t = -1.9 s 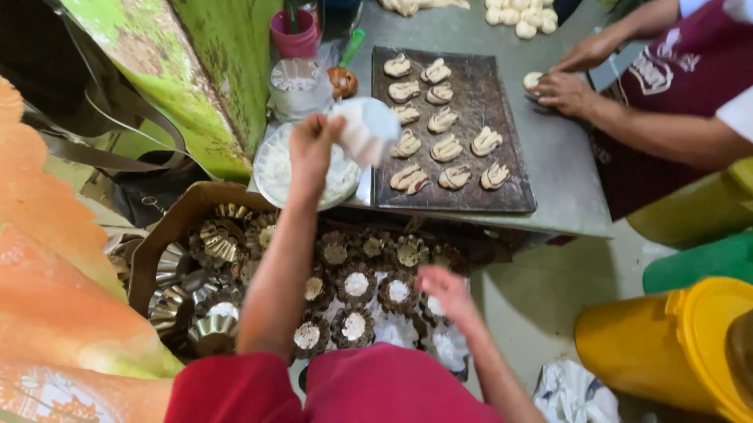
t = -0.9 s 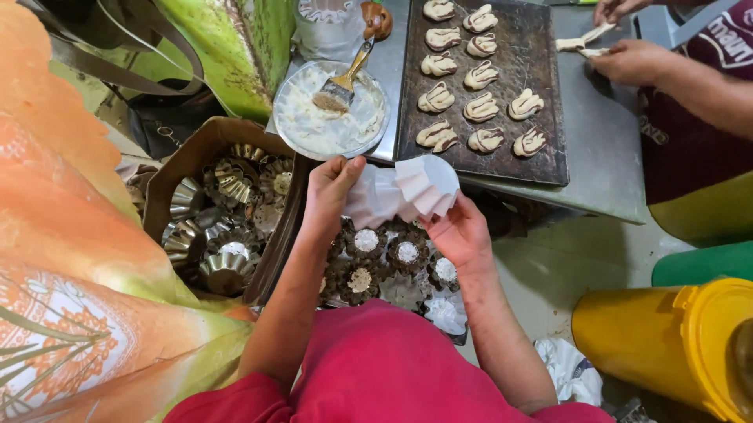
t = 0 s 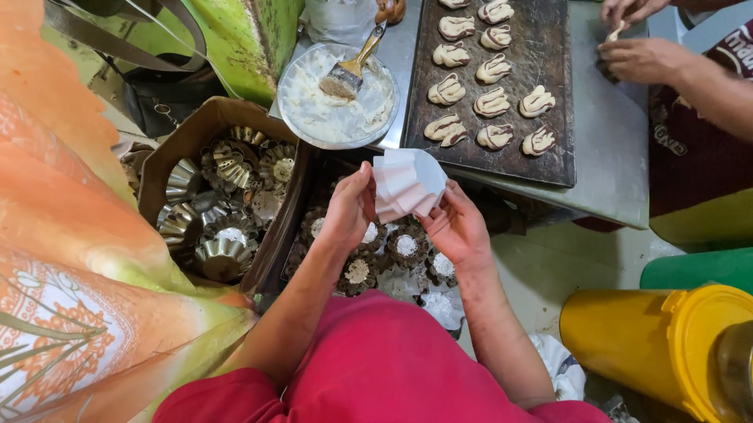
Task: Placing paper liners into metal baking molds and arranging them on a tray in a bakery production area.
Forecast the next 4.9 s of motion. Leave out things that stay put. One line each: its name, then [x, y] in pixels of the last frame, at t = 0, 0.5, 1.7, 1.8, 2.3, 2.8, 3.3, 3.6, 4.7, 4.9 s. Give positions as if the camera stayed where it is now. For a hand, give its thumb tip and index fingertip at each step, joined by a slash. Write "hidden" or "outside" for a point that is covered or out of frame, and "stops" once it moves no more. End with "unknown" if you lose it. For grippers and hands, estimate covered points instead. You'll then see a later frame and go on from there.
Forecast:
stack of white paper liners: [408, 183] [406, 182] [373, 54] [373, 54] [373, 54] [373, 54] [373, 54] [373, 54] hidden hidden
white paper liner: [376, 212] [365, 228] [365, 228] [365, 228] [365, 228] [366, 226] [382, 84] [326, 102] [408, 192] [430, 231]
white paper liner: hidden hidden [310, 192] [317, 195] [314, 228] [310, 222] [318, 221] [321, 219] [378, 226] [390, 262]
left hand: [369, 162]/[386, 174] [376, 167]/[382, 174] [281, 202]/[288, 207] [288, 204]/[294, 210] [293, 232]/[299, 234] [288, 229]/[294, 233] [297, 218]/[301, 224] [293, 220]/[299, 229] [376, 220]/[377, 221] [385, 248]/[386, 248]
right hand: [447, 190]/[443, 185] [444, 191]/[439, 191] [435, 122]/[425, 115] [456, 156]/[447, 149] [363, 261]/[362, 240] [369, 250]/[370, 249] [383, 111]/[378, 102] [328, 124]/[338, 131] [403, 229]/[393, 218] [423, 264]/[416, 256]

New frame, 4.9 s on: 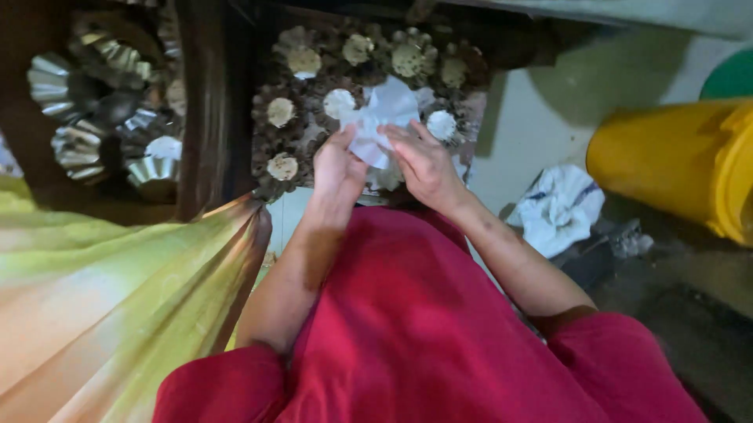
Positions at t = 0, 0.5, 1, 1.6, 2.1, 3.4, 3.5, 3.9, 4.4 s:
white paper liner: [394, 103] [467, 113] [453, 123] [455, 115] [447, 116] [444, 136] stops
white paper liner: [368, 136] [401, 101] [392, 116] stops
white paper liner: hidden hidden hidden hidden hidden [301, 49] [296, 54] outside [175, 163]
left hand: [352, 125]/[354, 125] [408, 134]/[412, 124] [402, 144]/[405, 133] [403, 130]/[401, 124] [396, 129]/[405, 112] outside outside outside [104, 118]/[142, 167]
right hand: [392, 151]/[381, 142] [453, 153]/[451, 138] [448, 163]/[444, 148] [433, 135]/[434, 125] [426, 139]/[428, 121] [508, 13]/outside [482, 11]/outside outside outside

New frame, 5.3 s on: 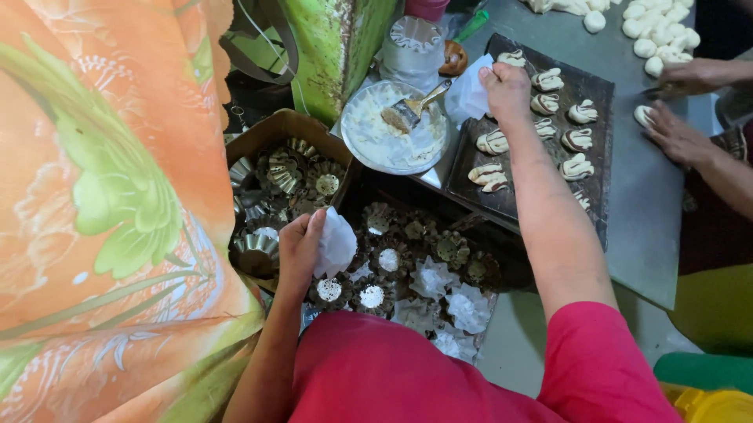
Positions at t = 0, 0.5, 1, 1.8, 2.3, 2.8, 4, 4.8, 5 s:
white paper liner: [334, 242] [331, 241] [344, 243] [330, 252] [359, 227] [364, 245] [332, 285] stops
white paper liner: hidden hidden hidden [387, 132] [403, 147] [393, 255] [381, 296] [376, 286] [374, 290]
left hand: [322, 212]/[315, 241] [322, 210]/[313, 240] [337, 212]/[320, 240] [317, 231]/[315, 258] [339, 216]/[347, 223] [351, 244]/[354, 246] [352, 320]/[338, 299] [347, 292]/[347, 288] [340, 299]/[345, 281]
right hand: [481, 70]/[496, 88] [501, 40]/[502, 73] [452, 88]/[449, 78] [372, 144]/[378, 148] [419, 155]/[411, 154] [408, 273]/[401, 268] [377, 323]/[371, 305] [370, 305]/[369, 286] [370, 299]/[367, 280]

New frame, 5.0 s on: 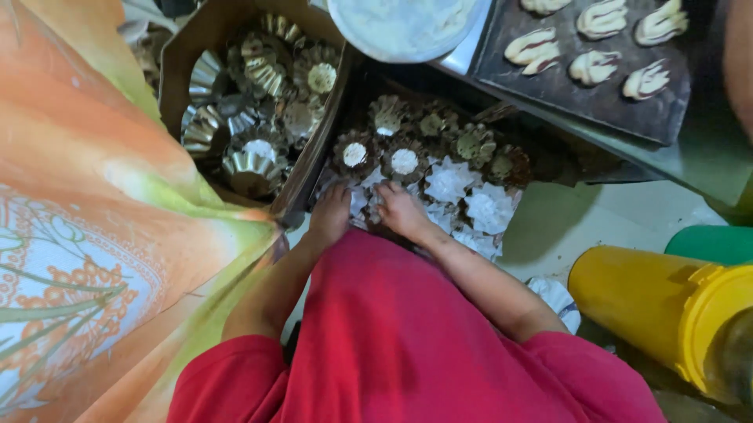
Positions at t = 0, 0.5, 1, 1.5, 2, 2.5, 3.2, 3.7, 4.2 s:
stack of white paper liners: outside outside outside outside [577, 28] outside outside outside [440, 143]
white paper liner: hidden hidden hidden hidden hidden [423, 57] [346, 132] [353, 89] [391, 91]
left hand: [347, 208]/[350, 190] [353, 202]/[358, 179] [370, 192]/[374, 178] [447, 95]/[461, 79] [504, 39]/[497, 50] [393, 73]/[388, 81] [334, 137]/[337, 141] [339, 95]/[339, 103] [370, 123]/[369, 127]
right hand: [378, 209]/[374, 189] outside outside outside [622, 16]/[627, 19] outside outside outside/[421, 3] [454, 165]/[449, 169]

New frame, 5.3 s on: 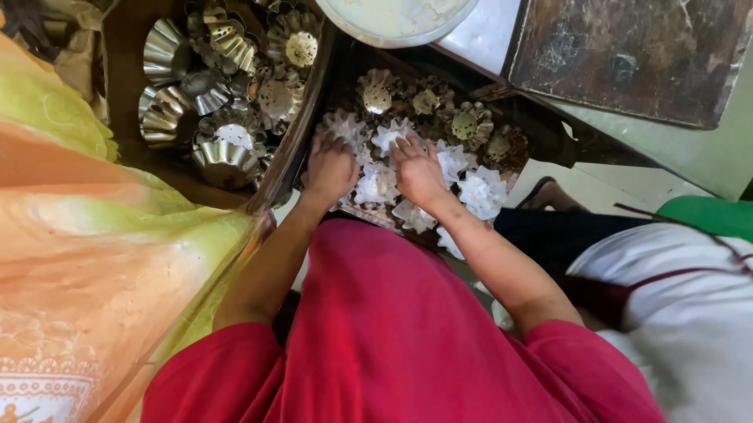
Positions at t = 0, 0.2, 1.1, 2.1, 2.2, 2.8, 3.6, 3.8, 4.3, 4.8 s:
yellow-handled pastry brush: outside outside outside outside outside outside outside [485, 48] [527, 83] [531, 33]
white paper liner: [341, 132] [340, 130] [339, 133] [361, 156] stops
left hand: [354, 161]/[347, 155] [352, 147]/[350, 147] [358, 149]/[354, 128] outside outside outside outside [491, 2]/[493, 8] [540, 46]/[547, 48] outside
right hand: [398, 171]/[390, 151] [395, 154]/[393, 153] [380, 160]/[373, 141] [507, 168]/[502, 157] [504, 167]/[500, 156] [495, 172]/[489, 159] [524, 102]/[527, 79] [478, 87]/[532, 19] [517, 103]/[523, 84] [533, 86]/[544, 67]

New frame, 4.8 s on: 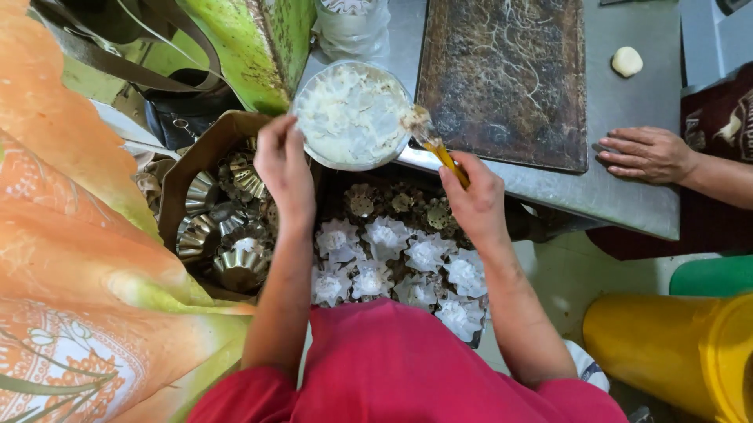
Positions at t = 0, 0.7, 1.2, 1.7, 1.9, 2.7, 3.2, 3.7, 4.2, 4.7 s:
yellow-handled pastry brush: [433, 142] [393, 86] [379, 78] [336, 82] [326, 93] [406, 91] [402, 114] [385, 106] [375, 91] [375, 91]
left hand: [293, 131]/[295, 119] [342, 158]/[336, 157] [337, 157]/[333, 156] [338, 159]/[331, 159] [338, 160]/[332, 158] [340, 152]/[337, 152] [338, 151]/[335, 151] [336, 152]/[332, 151] [336, 150]/[332, 152] [340, 170]/[343, 165]
right hand: [445, 172]/[450, 160] [418, 103]/[414, 89] [386, 98]/[392, 96] [351, 88]/[344, 84] [339, 101]/[336, 98] [430, 97]/[421, 87] [423, 118]/[420, 117] [410, 100]/[402, 104] [413, 59]/[415, 48] [462, 161]/[457, 148]

